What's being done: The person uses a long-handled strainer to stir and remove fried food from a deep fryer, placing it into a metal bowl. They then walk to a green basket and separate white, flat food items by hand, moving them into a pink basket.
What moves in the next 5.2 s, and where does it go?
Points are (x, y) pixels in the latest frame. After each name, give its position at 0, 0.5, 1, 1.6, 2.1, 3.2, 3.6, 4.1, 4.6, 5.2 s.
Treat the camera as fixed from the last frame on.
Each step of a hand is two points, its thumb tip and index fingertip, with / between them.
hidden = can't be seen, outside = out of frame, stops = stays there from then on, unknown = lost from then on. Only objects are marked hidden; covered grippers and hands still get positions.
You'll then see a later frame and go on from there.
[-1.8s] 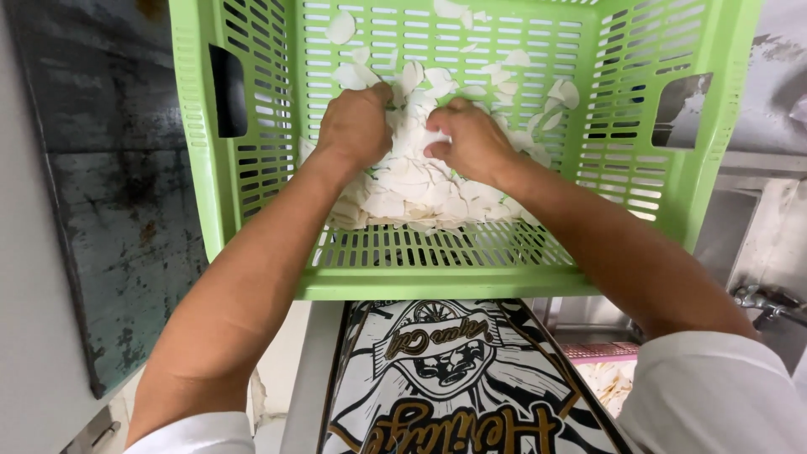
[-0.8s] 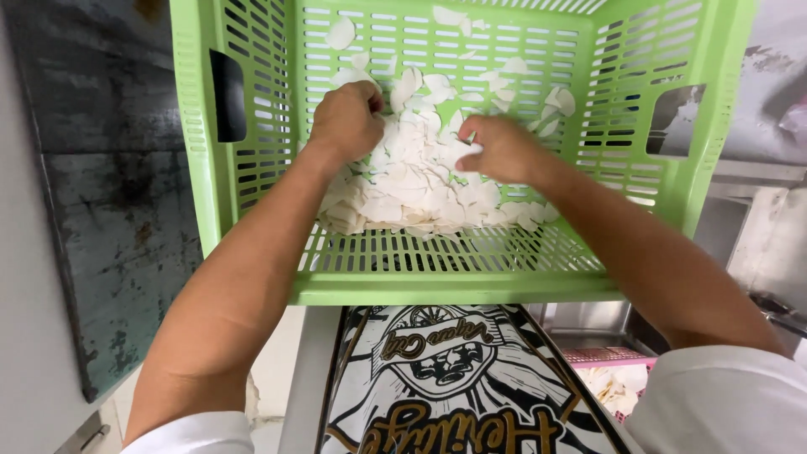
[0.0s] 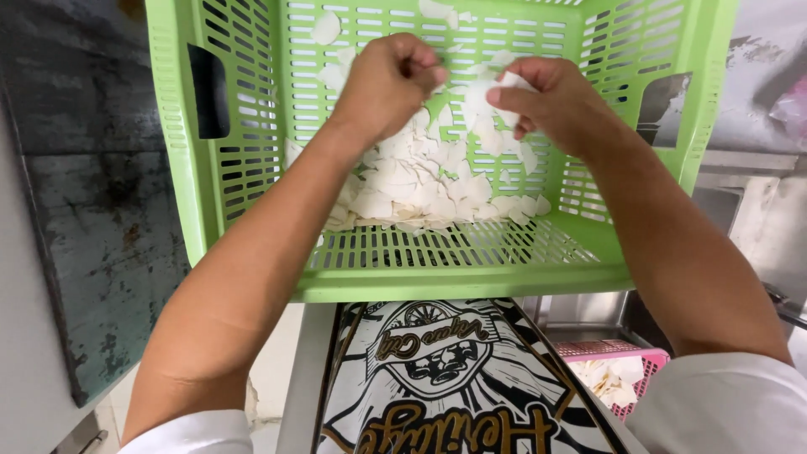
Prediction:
bunch of white food slices: (507, 96) (517, 138) (535, 154) (519, 181) (547, 154) (588, 172) (714, 390) hidden hidden hidden
left hand: (442, 74)/(437, 75) (323, 100)/(351, 75) (339, 87)/(360, 75) (466, 144)/(488, 141) (494, 129)/(501, 129) (561, 168)/(573, 162) (619, 229)/(626, 226) (484, 155)/(492, 148) (411, 185)/(422, 161) (401, 213)/(405, 187)
right hand: (492, 99)/(496, 108) (508, 147)/(511, 129) (526, 165)/(527, 160) (525, 186)/(515, 184) (538, 162)/(535, 143) (585, 179)/(584, 170) (699, 382)/(717, 391) (694, 353)/(698, 350) (508, 206)/(501, 172) (421, 219)/(423, 187)

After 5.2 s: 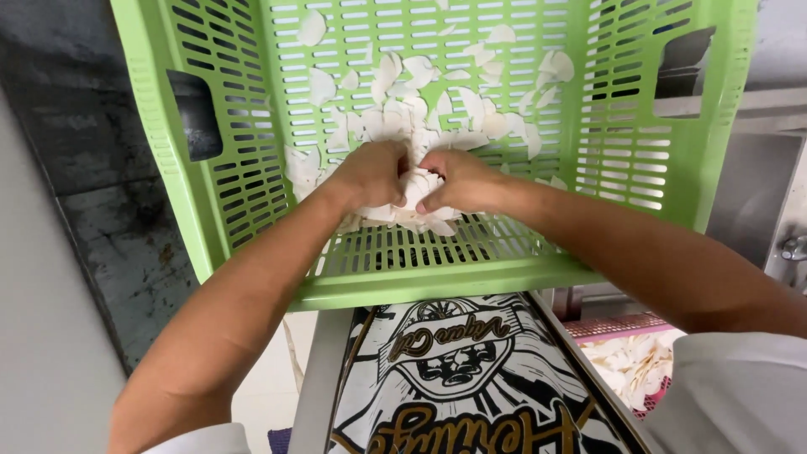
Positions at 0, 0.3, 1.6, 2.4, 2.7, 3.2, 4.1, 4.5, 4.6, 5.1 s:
bunch of white food slices: (420, 188) (443, 144) hidden hidden hidden hidden hidden hidden hidden hidden
bunch of white food slices: hidden hidden hidden (462, 21) (425, 57) (432, 94) (424, 160) (496, 122) (491, 158) (478, 103)
left hand: (402, 205)/(405, 178) (426, 147)/(423, 135) (421, 59)/(433, 35) (347, 43)/(323, 29) (400, 56)/(397, 42) (333, 83)/(337, 80) (392, 231)/(375, 200) (400, 196)/(395, 178) (383, 168)/(384, 149) (325, 109)/(360, 75)
right hand: (421, 210)/(422, 176) (456, 136)/(451, 147) (508, 50)/(508, 41) (445, 18)/(449, 19) (419, 35)/(420, 35) (395, 78)/(416, 91) (421, 173)/(414, 162) (484, 140)/(481, 136) (485, 172)/(479, 165) (465, 117)/(458, 99)

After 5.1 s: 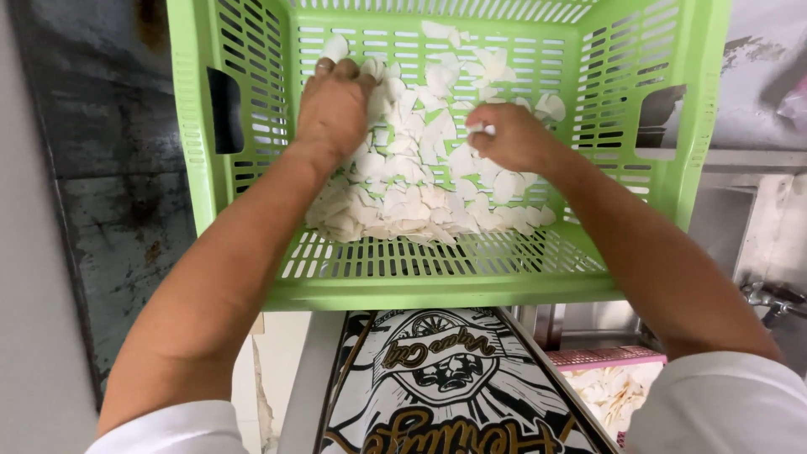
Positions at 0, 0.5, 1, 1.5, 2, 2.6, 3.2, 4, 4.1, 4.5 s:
bunch of white food slices: (483, 129) (462, 130) (449, 124) (459, 104) hidden hidden hidden (455, 129) (472, 118) (431, 119)
left hand: (342, 119)/(378, 93) (319, 101)/(352, 91) (292, 93)/(329, 58) (331, 75)/(346, 75) (360, 144)/(362, 113) (381, 139)/(390, 129) (373, 117)/(383, 90) (411, 121)/(425, 117) (400, 112)/(416, 107) (409, 116)/(418, 99)
right hand: (470, 139)/(465, 123) (447, 136)/(442, 118) (434, 121)/(438, 128) (453, 107)/(451, 101) (408, 168)/(395, 155) (414, 164)/(404, 147) (431, 151)/(422, 126) (440, 138)/(440, 135) (450, 128)/(450, 130) (432, 121)/(438, 125)

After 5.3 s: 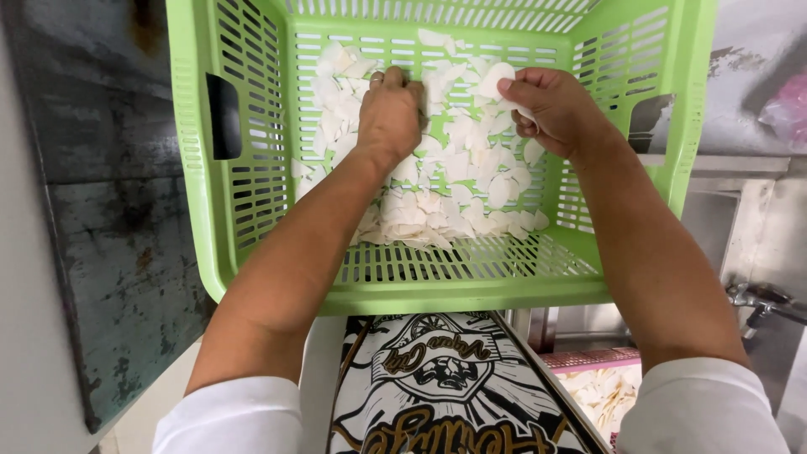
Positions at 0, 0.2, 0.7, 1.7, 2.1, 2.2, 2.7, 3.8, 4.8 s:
bunch of white food slices: (498, 83) (497, 95) hidden hidden (519, 189) (551, 194) (658, 385) hidden hidden
left hand: (415, 116)/(415, 104) (418, 131)/(433, 118) (408, 138)/(423, 133) (427, 172)/(427, 166) (423, 173)/(423, 166) (423, 168)/(426, 165) (475, 179)/(480, 176) (496, 156)/(513, 153) (465, 121)/(463, 108)
right hand: (502, 86)/(520, 102) (500, 97)/(505, 109) (475, 172)/(458, 155) (523, 197)/(495, 175) (526, 187)/(516, 181) (565, 192)/(560, 181) (668, 388)/(664, 386) (676, 226)/(680, 211) (516, 170)/(511, 179)

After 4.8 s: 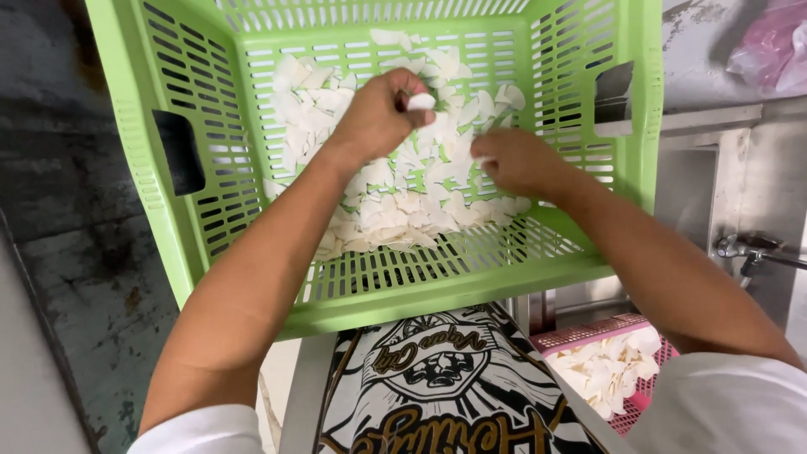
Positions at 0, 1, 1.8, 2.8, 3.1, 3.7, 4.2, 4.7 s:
bunch of white food slices: (421, 102) (460, 65) (474, 81) (391, 83) (377, 103) (376, 100) (400, 76) (575, 123)
left hand: (430, 118)/(425, 105) (367, 146)/(388, 137) (357, 157)/(387, 139) (319, 103)/(333, 100) (337, 118)/(345, 115) (341, 122)/(341, 118) (358, 76)/(371, 68) (398, 117)/(412, 105)
right hand: (490, 159)/(486, 168) (465, 65)/(469, 75) (470, 55)/(472, 72) (381, 96)/(383, 83) (373, 103)/(382, 103) (378, 103)/(373, 93) (414, 78)/(421, 72) (589, 129)/(598, 123)

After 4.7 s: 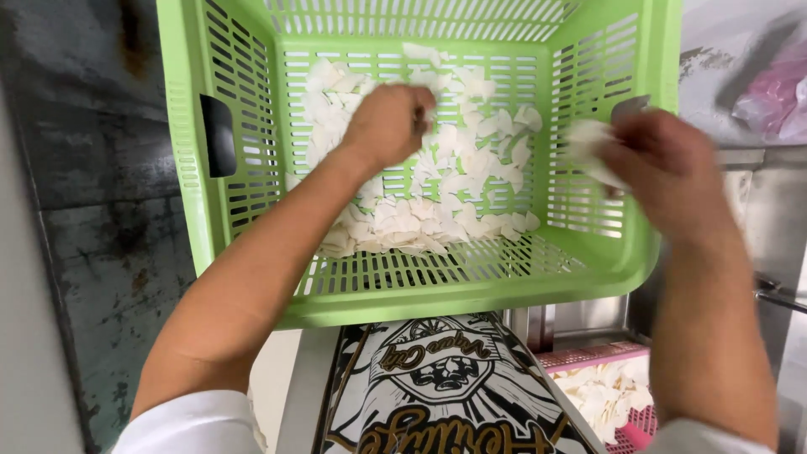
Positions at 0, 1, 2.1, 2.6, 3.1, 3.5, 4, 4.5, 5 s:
bunch of white food slices: hidden hidden (421, 181) (478, 108) hidden hidden hidden hidden hidden
left hand: (421, 127)/(436, 117) (424, 235)/(422, 184) (436, 180)/(425, 160) (452, 108)/(422, 114) (380, 133)/(382, 125) (424, 181)/(427, 157) (423, 171)/(428, 155) (395, 148)/(405, 146) (372, 203)/(372, 192)
right hand: (603, 153)/(612, 148) (690, 302)/(694, 299) (435, 175)/(424, 156) (475, 114)/(473, 92) (492, 120)/(484, 111) (453, 177)/(446, 156) (453, 173)/(446, 159) (459, 165)/(447, 152) (416, 221)/(396, 204)

